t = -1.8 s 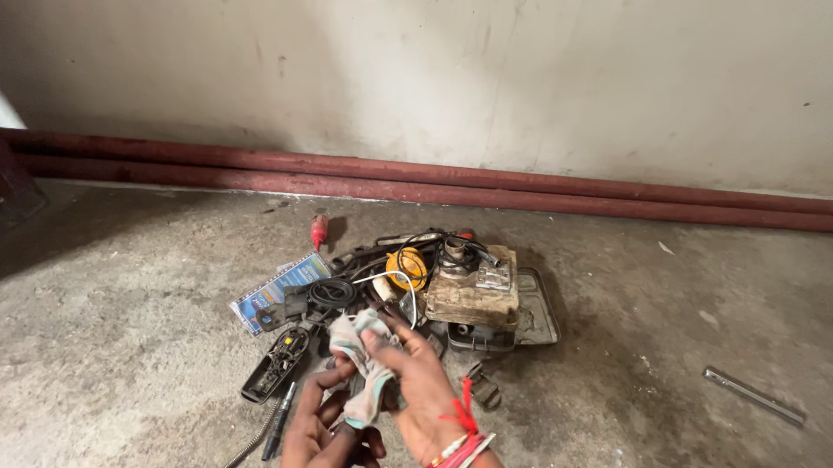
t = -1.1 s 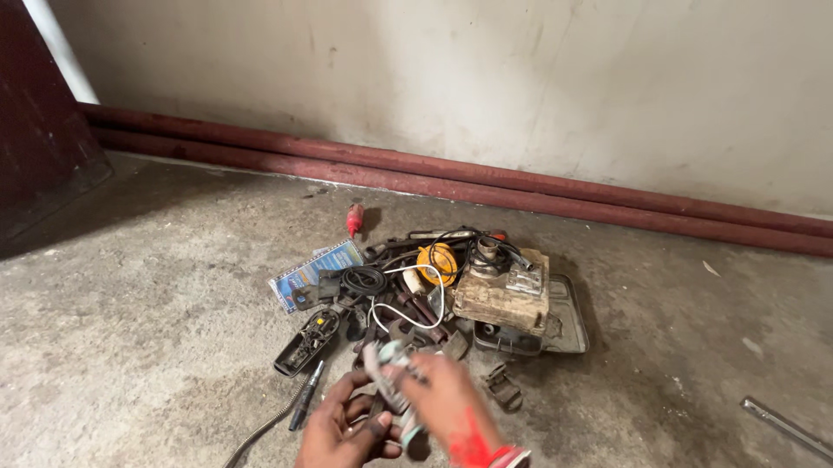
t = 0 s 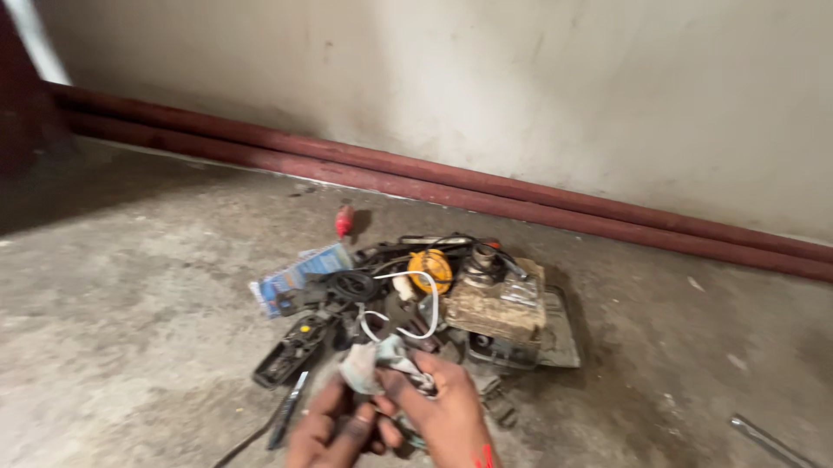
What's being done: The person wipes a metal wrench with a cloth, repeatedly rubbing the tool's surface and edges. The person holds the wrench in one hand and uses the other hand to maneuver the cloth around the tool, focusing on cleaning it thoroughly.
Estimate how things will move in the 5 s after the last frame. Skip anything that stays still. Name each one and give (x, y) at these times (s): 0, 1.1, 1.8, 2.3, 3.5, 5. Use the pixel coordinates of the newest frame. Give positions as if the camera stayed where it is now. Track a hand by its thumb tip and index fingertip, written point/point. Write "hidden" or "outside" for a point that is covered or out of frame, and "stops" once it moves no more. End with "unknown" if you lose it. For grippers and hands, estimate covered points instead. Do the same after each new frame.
metal open-ended wrench: hidden (366, 392) (365, 399) (365, 403) (380, 396) (341, 395)
white and teal cloth rag: (383, 368) (395, 334) (359, 350) (361, 350) (383, 341) (361, 345)
left hand: (372, 407)/(373, 372) (355, 386)/(356, 364) (345, 389)/(347, 369) (368, 400)/(371, 382) (380, 411)/(383, 388) (342, 402)/(340, 377)
right hand: (384, 381)/(375, 374) (414, 338)/(416, 318) (393, 349)/(384, 334) (379, 360)/(383, 345) (393, 353)/(398, 344) (366, 362)/(368, 353)

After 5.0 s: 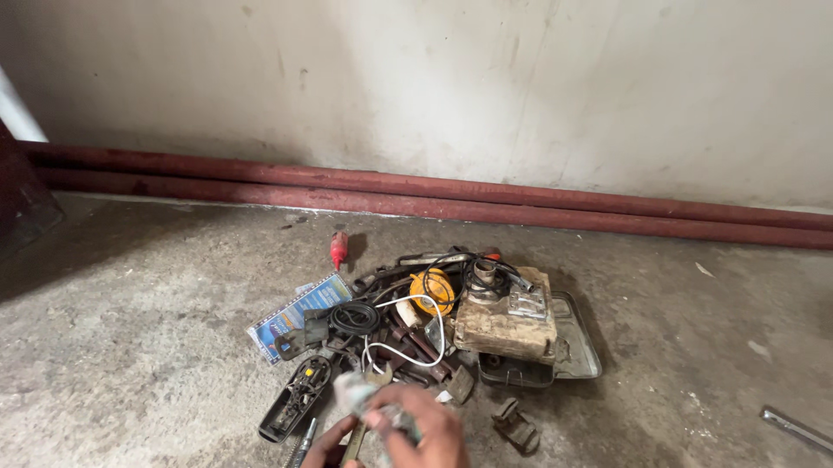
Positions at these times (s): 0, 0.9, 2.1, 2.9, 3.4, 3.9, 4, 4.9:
metal open-ended wrench: (355, 441) (364, 451) (366, 448) (337, 414) (330, 406) (353, 456) (358, 467) (358, 405)
white and teal cloth rag: (367, 399) (360, 406) (372, 402) (340, 454) (333, 450) (400, 417) (382, 421) (332, 441)
left hand: (358, 449)/(353, 420) outside/(345, 441) outside/(354, 467) outside/(303, 450) (298, 446)/(291, 434) (342, 466)/(325, 441) (348, 464)/(323, 436) (329, 456)/(306, 432)
right hand: (375, 417)/(376, 406) (373, 422)/(370, 407) (372, 420)/(371, 416) (343, 464)/(341, 445) (338, 465)/(341, 449) (427, 365)/(430, 355) (391, 400)/(410, 380) (340, 449)/(343, 430)

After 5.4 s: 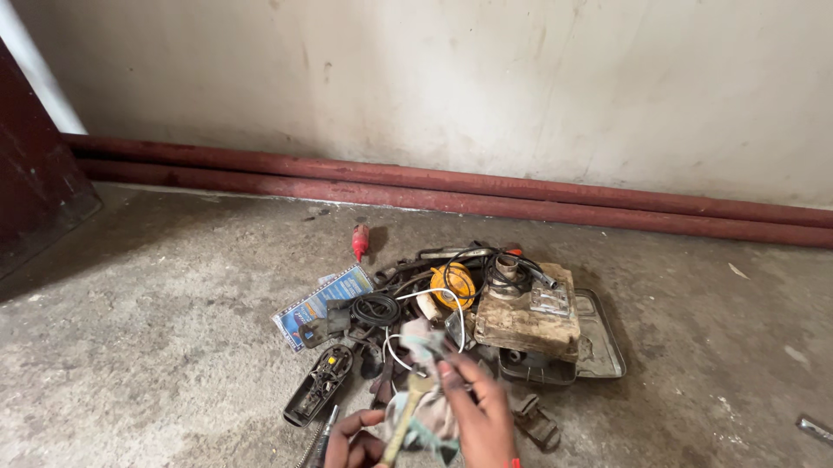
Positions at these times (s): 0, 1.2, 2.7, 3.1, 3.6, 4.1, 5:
metal open-ended wrench: (404, 424) hidden hidden (364, 401) (384, 432) (411, 431) (401, 419)
white and teal cloth rag: (424, 393) (425, 351) (393, 460) (363, 429) (376, 399) (419, 375) (423, 396)
left hand: (387, 460)/(370, 420) (418, 450)/(416, 439) (392, 449)/(399, 431) (352, 443)/(353, 416) (362, 442)/(378, 416) (405, 452)/(412, 430) (397, 453)/(401, 424)
right hand: (440, 369)/(433, 356) (429, 368)/(432, 356) (393, 426)/(423, 456) (365, 444)/(372, 423) (391, 421)/(389, 397) (427, 380)/(435, 364) (414, 396)/(426, 364)

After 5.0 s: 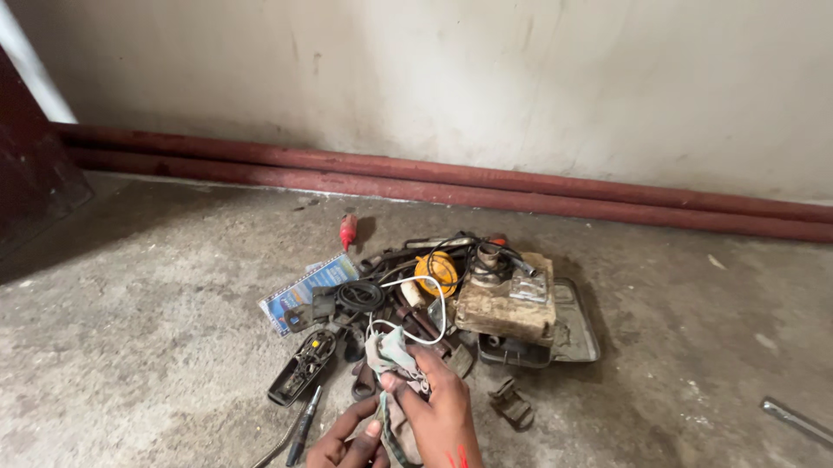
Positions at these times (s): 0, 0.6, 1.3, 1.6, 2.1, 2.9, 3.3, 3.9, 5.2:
metal open-ended wrench: (374, 394) (348, 369) (332, 315) (340, 329) (306, 370) (358, 349) (394, 410) (408, 406) (401, 266)
white and teal cloth rag: (396, 373) (360, 293) (345, 220) (351, 251) (336, 271) (358, 305) (393, 354) (414, 344) (389, 235)
left hand: (376, 430)/(381, 404) (300, 306)/(371, 328) (254, 179)/(363, 273) (247, 189)/(362, 289) (165, 223)/(333, 334) (294, 265)/(367, 329) (362, 369)/(411, 382) (381, 376)/(410, 379) (389, 252)/(401, 264)
right hand: (387, 373)/(399, 344) (384, 344)/(355, 321) (382, 258)/(361, 243) (381, 265)/(361, 250) (349, 285)/(343, 258) (376, 326)/(365, 318) (412, 389)/(412, 370) (443, 395)/(431, 376) (407, 241)/(404, 230)

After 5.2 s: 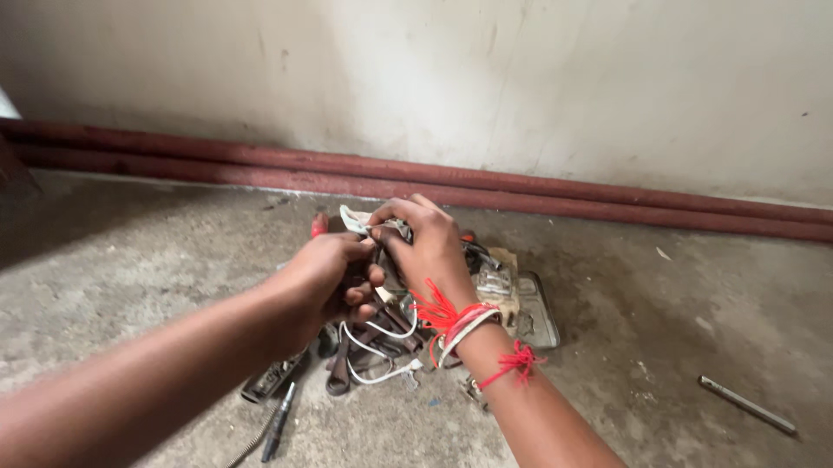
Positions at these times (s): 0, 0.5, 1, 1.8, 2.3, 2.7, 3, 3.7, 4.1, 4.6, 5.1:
metal open-ended wrench: (376, 254) (378, 224) (353, 282) (377, 280) (360, 314) (358, 340) (367, 341) (373, 326) (357, 272) (353, 297) (341, 312)
white and teal cloth rag: (364, 222) (375, 182) (361, 232) (373, 246) (367, 268) (369, 289) (373, 287) (377, 277) (349, 225) (355, 247) (345, 251)
left hand: (365, 241)/(376, 252) (365, 215)/(389, 229) (350, 259)/(365, 266) (357, 273)/(375, 292) (330, 274)/(380, 296) (331, 293)/(389, 308) (327, 307)/(391, 319) (338, 305)/(389, 327) (321, 243)/(375, 257) (358, 300)/(370, 284) (301, 272)/(354, 292)
right hand: (382, 229)/(379, 218) (391, 195)/(389, 189) (376, 255)/(371, 248) (388, 255)/(386, 252) (381, 282)/(376, 275) (374, 311)/(371, 305) (388, 302)/(386, 292) (399, 302)/(387, 284) (372, 233)/(365, 224) (359, 269)/(356, 262) (364, 274)/(359, 266)

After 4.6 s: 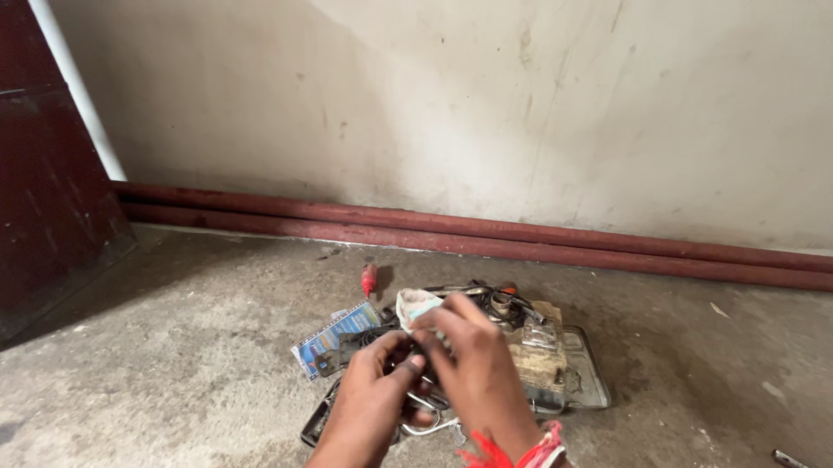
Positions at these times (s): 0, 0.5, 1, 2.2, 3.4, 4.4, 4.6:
metal open-ended wrench: (414, 354) (402, 368) (404, 348) (396, 377) (367, 340) (342, 353) hidden
white and teal cloth rag: (419, 309) (410, 314) (437, 328) (394, 357) (379, 389) (341, 389) (361, 377)
left hand: (419, 358)/(428, 341) (368, 330)/(413, 348) (360, 333)/(408, 330) (375, 382)/(396, 356) (351, 351)/(367, 323) (338, 404)/(351, 384) (354, 410)/(367, 391)
right hand: (423, 331)/(420, 323) (427, 336)/(422, 328) (426, 348)/(425, 336) (407, 346)/(416, 338) (368, 400)/(369, 381) (356, 428)/(350, 387) (381, 402)/(373, 369)

